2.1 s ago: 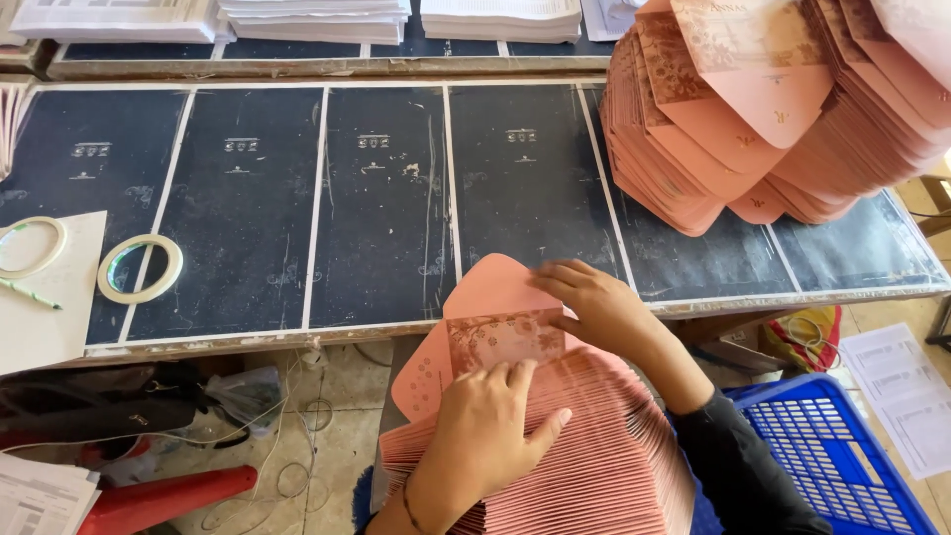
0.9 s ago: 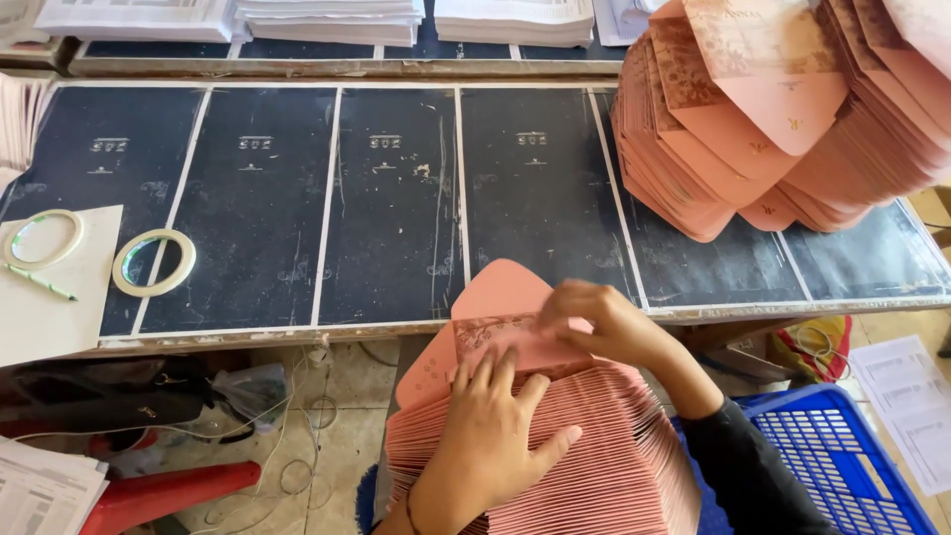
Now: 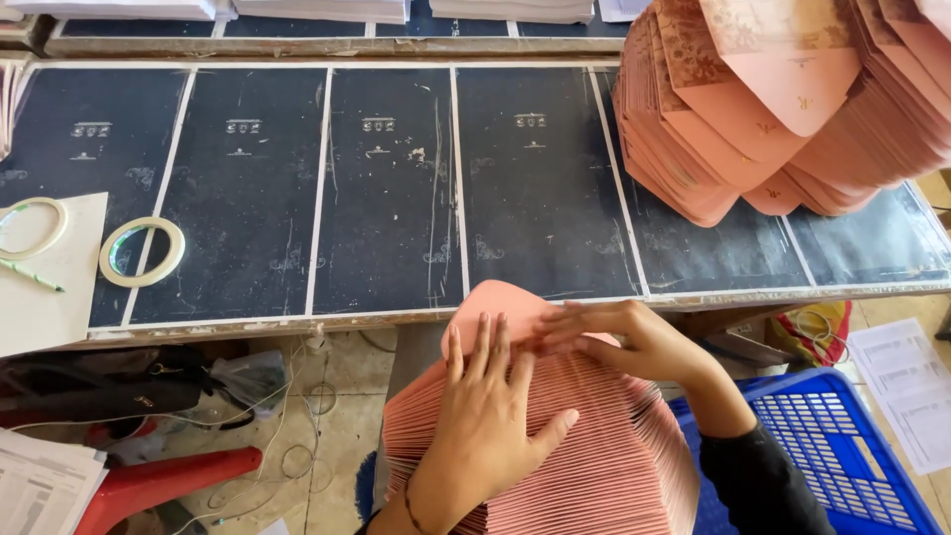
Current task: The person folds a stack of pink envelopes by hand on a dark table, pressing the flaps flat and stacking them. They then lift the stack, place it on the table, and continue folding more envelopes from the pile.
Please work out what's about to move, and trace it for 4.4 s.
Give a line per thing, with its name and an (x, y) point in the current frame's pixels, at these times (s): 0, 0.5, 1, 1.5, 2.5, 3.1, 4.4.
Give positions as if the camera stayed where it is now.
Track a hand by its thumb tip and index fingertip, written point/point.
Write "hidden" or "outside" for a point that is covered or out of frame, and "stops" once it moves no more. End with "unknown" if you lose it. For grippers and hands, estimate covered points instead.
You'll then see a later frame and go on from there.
stack of pink envelopes: (553, 409) (557, 420) (558, 422) (569, 441) (541, 389) (412, 370) (512, 372)
left hand: (576, 412)/(531, 355) (581, 427)/(528, 361) (587, 435)/(544, 391) (588, 429)/(549, 340) (538, 392)/(529, 314) (349, 414)/(318, 373) (419, 507)/(427, 489)
right hand: (574, 343)/(543, 337) (553, 299)/(557, 319) (554, 315)/(592, 337) (559, 329)/(542, 320) (560, 298)/(570, 328) (541, 420)/(521, 401) (561, 338)/(560, 294)

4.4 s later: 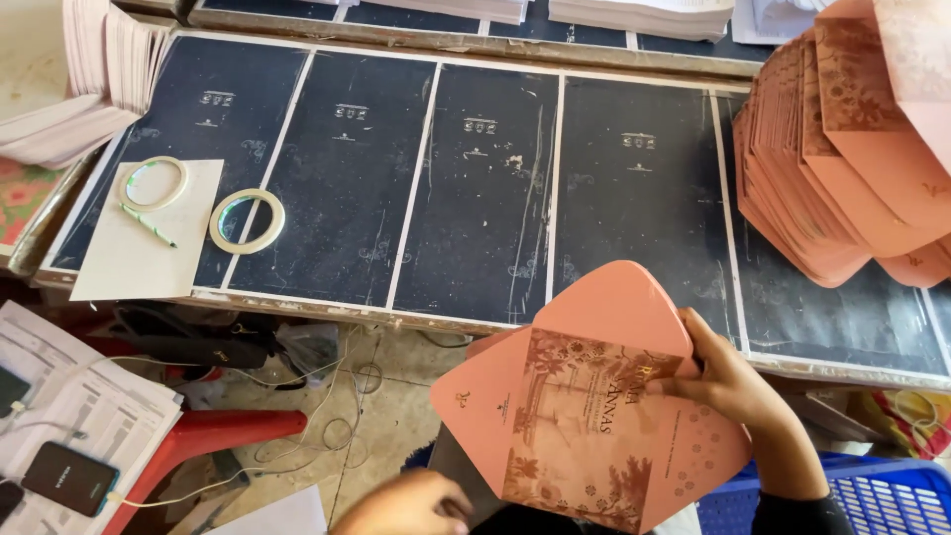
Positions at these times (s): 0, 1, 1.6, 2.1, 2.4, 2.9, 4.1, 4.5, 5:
stack of pink envelopes: (587, 409) (596, 428) (583, 406) (590, 404) (586, 396) (593, 407) (581, 415) (585, 416) (585, 421)
left hand: (470, 526)/(477, 506) (587, 417)/(544, 323) (606, 448)/(605, 466) (587, 456)/(628, 438) (612, 489)/(609, 503) (610, 517)/(613, 485) (609, 527)/(622, 518) (591, 522)/(616, 496) (604, 515)/(608, 504)
right hand: (648, 385)/(653, 337) (607, 440)/(612, 361) (620, 383)/(599, 325) (640, 407)/(605, 359) (642, 450)/(611, 390) (652, 438)/(627, 422) (618, 431)/(605, 366) (616, 428)/(600, 349) (633, 422)/(609, 365)

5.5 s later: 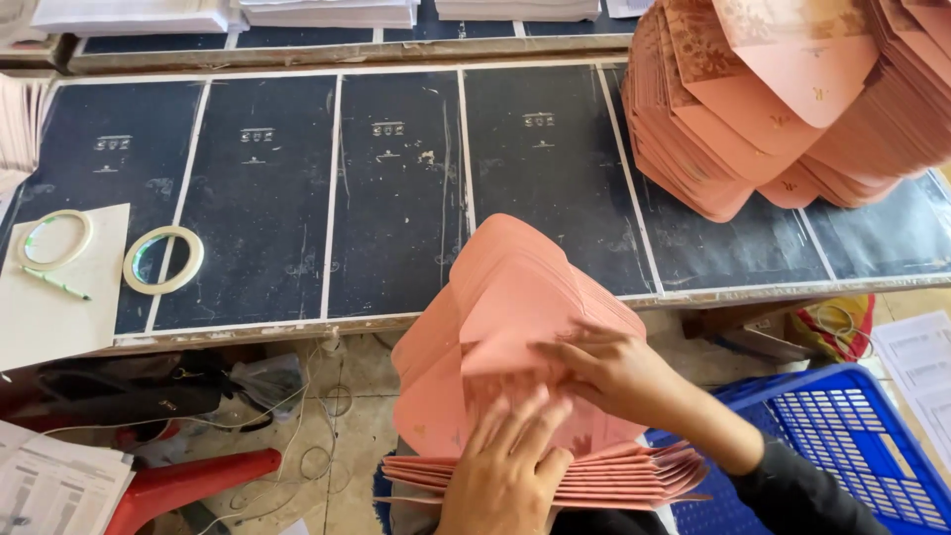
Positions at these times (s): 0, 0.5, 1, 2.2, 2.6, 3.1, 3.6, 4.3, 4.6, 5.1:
stack of pink envelopes: (514, 372) (513, 365) (516, 363) (520, 374) (521, 375) (526, 374) (525, 383) (522, 391) (519, 384) (522, 381)
left hand: (563, 475)/(557, 455) (552, 476)/(544, 443) (546, 455)/(549, 440) (566, 484)/(567, 422) (547, 484)/(575, 408) (574, 524)/(586, 415) (553, 480)/(560, 465) outside/(596, 430) outside/(565, 457) outside/(557, 467)
right hand: (560, 384)/(534, 348) (572, 394)/(544, 362) (575, 397)/(537, 360) (558, 354)/(526, 301) (552, 357)/(521, 298) (567, 356)/(540, 345) (552, 357)/(530, 307) (567, 377)/(545, 351) (560, 383)/(529, 339) (555, 377)/(532, 337)

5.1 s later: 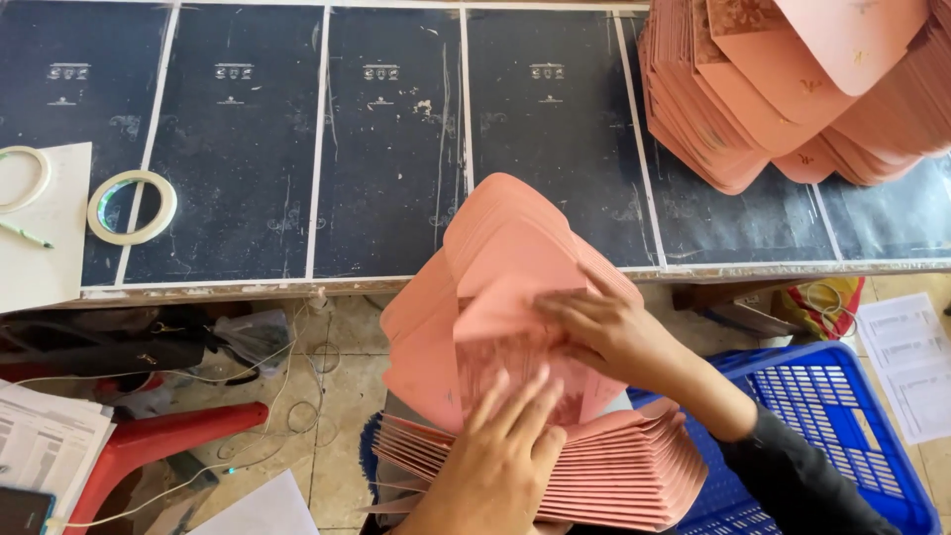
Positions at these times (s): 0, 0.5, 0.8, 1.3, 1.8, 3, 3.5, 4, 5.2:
stack of pink envelopes: (517, 354) (517, 345) (519, 352) (519, 358) (519, 354) (524, 329) (521, 338) (518, 333) (521, 340)
left hand: (585, 513)/(549, 442) (579, 523)/(559, 413) (574, 513)/(560, 381) (582, 525)/(567, 393) (594, 534)/(589, 388) (581, 440)/(570, 397) (583, 439)/(555, 389) (589, 446)/(556, 398) (596, 458)/(569, 371)
right hand: (551, 350)/(530, 308) (562, 356)/(535, 313) (545, 315)/(524, 261) (548, 320)/(520, 267) (552, 318)/(527, 272) (572, 332)/(561, 328) (564, 332)/(539, 325) (563, 328)/(542, 317) (547, 308)/(531, 252)

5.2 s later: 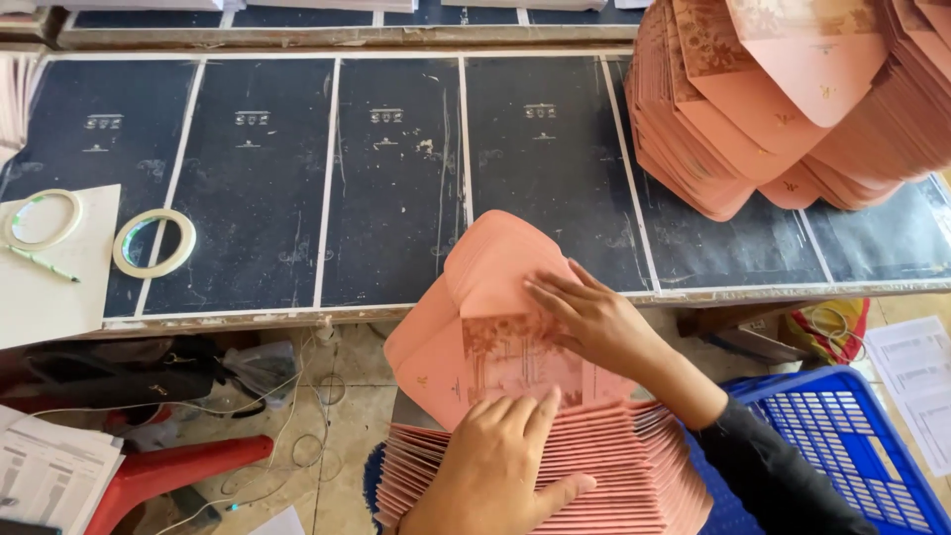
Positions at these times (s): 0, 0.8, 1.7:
left hand: (595, 485)/(566, 398) (592, 484)/(587, 383) (597, 491)/(551, 409)
right hand: (546, 338)/(528, 284) (544, 341)/(524, 288) (552, 346)/(525, 306)

